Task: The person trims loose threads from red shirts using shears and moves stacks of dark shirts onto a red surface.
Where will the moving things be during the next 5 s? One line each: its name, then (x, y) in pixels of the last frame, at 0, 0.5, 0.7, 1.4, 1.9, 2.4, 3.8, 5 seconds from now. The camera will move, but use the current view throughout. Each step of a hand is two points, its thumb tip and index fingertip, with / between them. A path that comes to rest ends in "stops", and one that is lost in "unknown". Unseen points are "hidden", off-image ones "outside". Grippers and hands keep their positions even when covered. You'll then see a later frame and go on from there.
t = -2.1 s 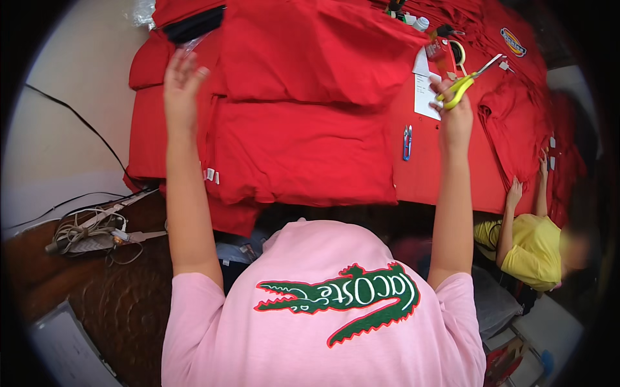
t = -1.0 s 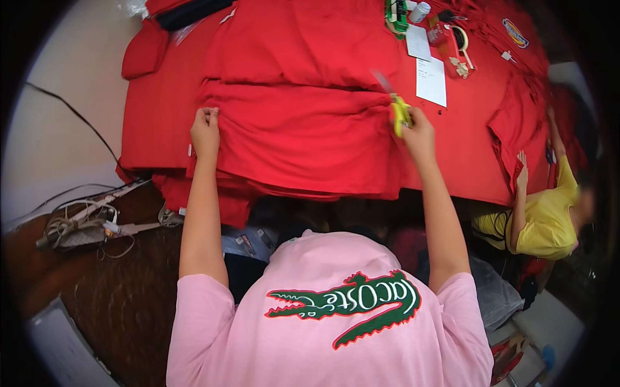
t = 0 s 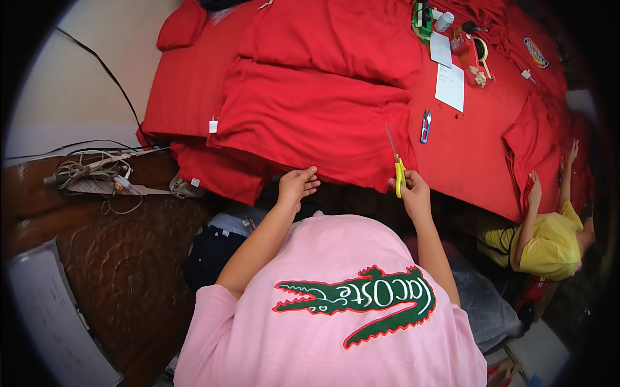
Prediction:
yellow-handled scissors: (397, 163) (405, 152) (392, 147) (354, 146) (354, 147) (352, 150) (339, 150) (375, 129)
red shirt: (315, 126) (324, 117) (323, 116) (330, 108) (330, 108) (328, 110) (319, 107) (303, 118)
left hand: (314, 168)/(312, 173) (281, 122)/(278, 123) (288, 111)/(279, 107) (332, 133)/(313, 97) (331, 132)/(310, 100) (332, 143)/(306, 106) (312, 140)/(287, 110) (227, 145)/(213, 131)
right hand: (391, 180)/(398, 178) (401, 172)/(404, 167) (390, 169)/(388, 166) (366, 171)/(378, 160) (367, 172)/(376, 166) (364, 174)/(375, 164) (355, 172)/(364, 163) (364, 160)/(373, 155)

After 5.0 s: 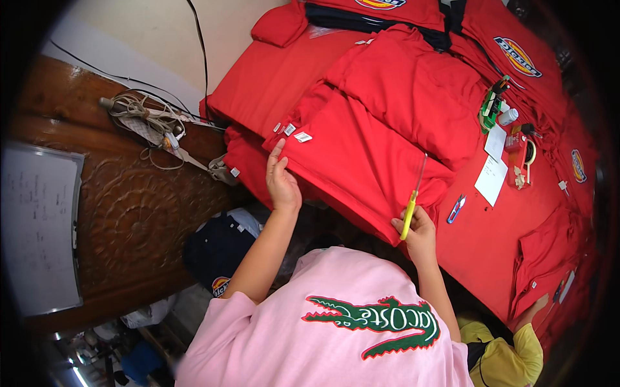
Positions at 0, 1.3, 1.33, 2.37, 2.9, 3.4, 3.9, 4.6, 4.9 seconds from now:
yellow-handled scissors: (414, 197) (348, 182) (348, 182) (357, 189) (368, 181) (402, 233) (440, 241) (434, 253) (476, 213)
red shirt: (360, 164) (370, 154) (370, 153) (384, 160) (379, 157) (367, 170) (362, 172) stops
left hand: (284, 156)/(277, 138) (311, 171)/(292, 148) (311, 170)/(292, 148) (329, 168)/(318, 140) (322, 161)/(308, 132) (293, 175)/(289, 164) (268, 154)/(269, 160) (270, 161)/(270, 159) (285, 105)/(292, 98)
right hand: (394, 220)/(403, 218) (368, 200)/(372, 190) (368, 200)/(372, 190) (367, 213)/(379, 204) (376, 200)/(383, 199) (394, 240)/(412, 231) (432, 244)/(440, 244) (417, 258)/(427, 257) (453, 224)/(456, 218)

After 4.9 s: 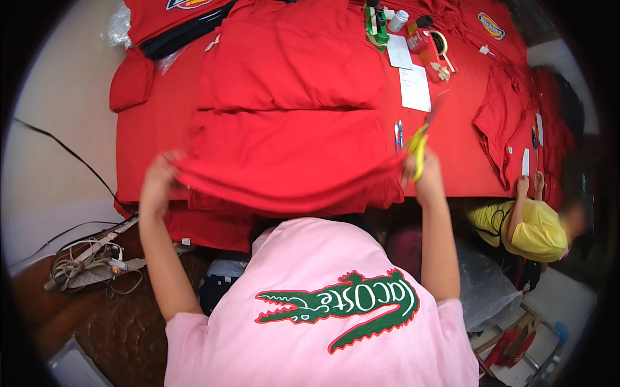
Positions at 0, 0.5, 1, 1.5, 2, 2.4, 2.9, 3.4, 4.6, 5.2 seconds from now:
yellow-handled scissors: (421, 135) (411, 165) (382, 162) (390, 156) (356, 158) (323, 167) (308, 173) (302, 173) (277, 172) (297, 163)
red shirt: (289, 169) (287, 66) stops
red shirt: hidden (287, 165) (288, 167) (290, 156) (284, 148) (281, 149) (277, 154) (276, 154) (271, 152) (264, 152)
left hand: (177, 165)/(179, 151) (200, 180)/(198, 174) (201, 188)/(202, 186) (236, 166)/(235, 158) (279, 151)/(275, 147) (276, 155)/(263, 134) (269, 168)/(248, 138) (265, 171)/(240, 143) (251, 174)/(214, 148) (248, 173)/(217, 156)
right hand: (405, 159)/(404, 152) (387, 174)/(392, 172) (372, 178)/(375, 175) (385, 173)/(386, 171) (355, 179)/(354, 172) (337, 190)/(343, 175) (329, 195)/(335, 177) (321, 194)/(328, 182) (298, 191)/(304, 177) (290, 179)/(293, 162)

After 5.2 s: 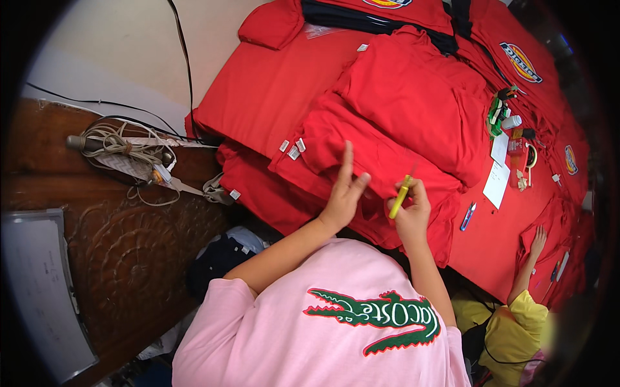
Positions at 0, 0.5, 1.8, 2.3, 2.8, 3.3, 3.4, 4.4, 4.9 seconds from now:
yellow-handled scissors: (402, 192) (435, 224) (341, 181) (471, 192) (404, 245) (567, 201) (567, 201) (436, 222) (422, 227)
red shirt: (373, 164) (372, 175) (382, 170) (375, 174) (351, 182) (415, 96) (417, 104) stops
red shirt: hidden hidden hidden hidden hidden (396, 192) (396, 192) (379, 185) (375, 181)
left hand: (365, 175)/(344, 142) (273, 159)/(292, 139) (310, 165)/(305, 137) (302, 170)/(304, 138) (266, 165)/(264, 159) (330, 36)/(331, 25) (349, 45)/(349, 29) (303, 192)/(302, 183) (271, 120)/(270, 119)
right hand: (389, 200)/(400, 189) (423, 239)/(432, 229) (340, 199)/(350, 181) (449, 206)/(449, 202) (402, 261)/(409, 256) (542, 185)/(543, 180) (544, 184)/(546, 180) (425, 236)/(432, 232) (414, 242)/(419, 236)

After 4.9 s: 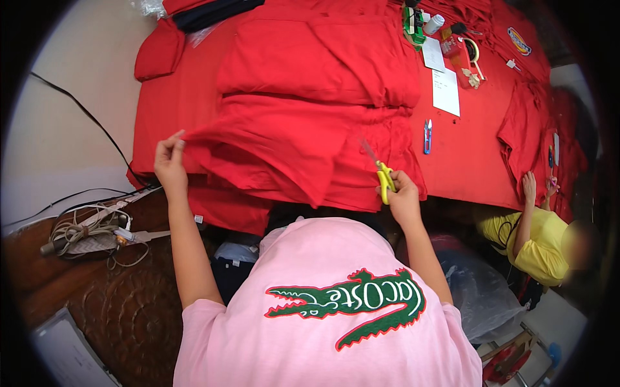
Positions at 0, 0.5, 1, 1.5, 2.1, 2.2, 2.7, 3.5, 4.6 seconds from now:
yellow-handled scissors: (381, 169) (400, 167) (344, 149) (331, 179) (308, 177) (308, 178) (323, 167) (329, 151) (328, 133)
red shirt: (295, 150) (297, 152) (285, 148) (292, 148) (360, 150) (370, 156) (369, 158) (387, 167) (386, 156)
left hand: (185, 143)/(184, 142) (282, 194)/(284, 191) (268, 166)/(251, 142) (281, 170)/(269, 141) (284, 167)/(273, 130) (280, 163)/(270, 128) (272, 135)/(272, 119) (307, 128)/(310, 109) (305, 129)/(305, 106)
right hand: (380, 188)/(382, 180) (388, 182)/(387, 181) (344, 177)/(341, 172) (342, 206)/(346, 190) (333, 206)/(335, 190) (328, 207)/(332, 192) (331, 205)/(336, 191) (326, 186)/(337, 182) (330, 170)/(339, 163)

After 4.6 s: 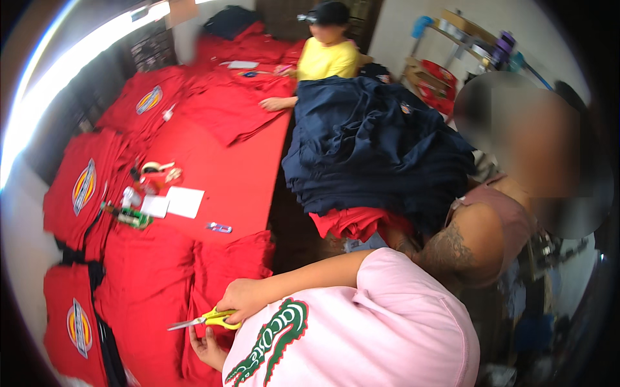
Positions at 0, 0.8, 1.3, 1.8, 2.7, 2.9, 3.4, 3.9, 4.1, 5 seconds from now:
yellow-handled scissors: (205, 319) (232, 349) (241, 316) (254, 301) (246, 293) (248, 306) (238, 306) (232, 310) (236, 317) (238, 305)
red shirt: (225, 276) (221, 308) (215, 307) (214, 328) (216, 313) (223, 298) (216, 295) (208, 334) (208, 340) (208, 340)
left hand: (208, 329)/(191, 324) (245, 353)/(224, 359) (237, 338)/(213, 343) (244, 322)/(215, 329) (241, 323)/(212, 334) (236, 331)/(213, 338) (231, 326)/(199, 333) (225, 337)/(192, 343) (225, 341)/(193, 347) (227, 333)/(197, 342)
right hand: (232, 322)/(229, 312) (256, 341)/(247, 336) (265, 310)/(255, 305) (277, 295)/(264, 286) (267, 288)/(262, 280) (272, 298)/(265, 291) (262, 304)/(257, 293) (257, 308)/(242, 296) (259, 312)/(242, 301) (259, 301)/(250, 290)

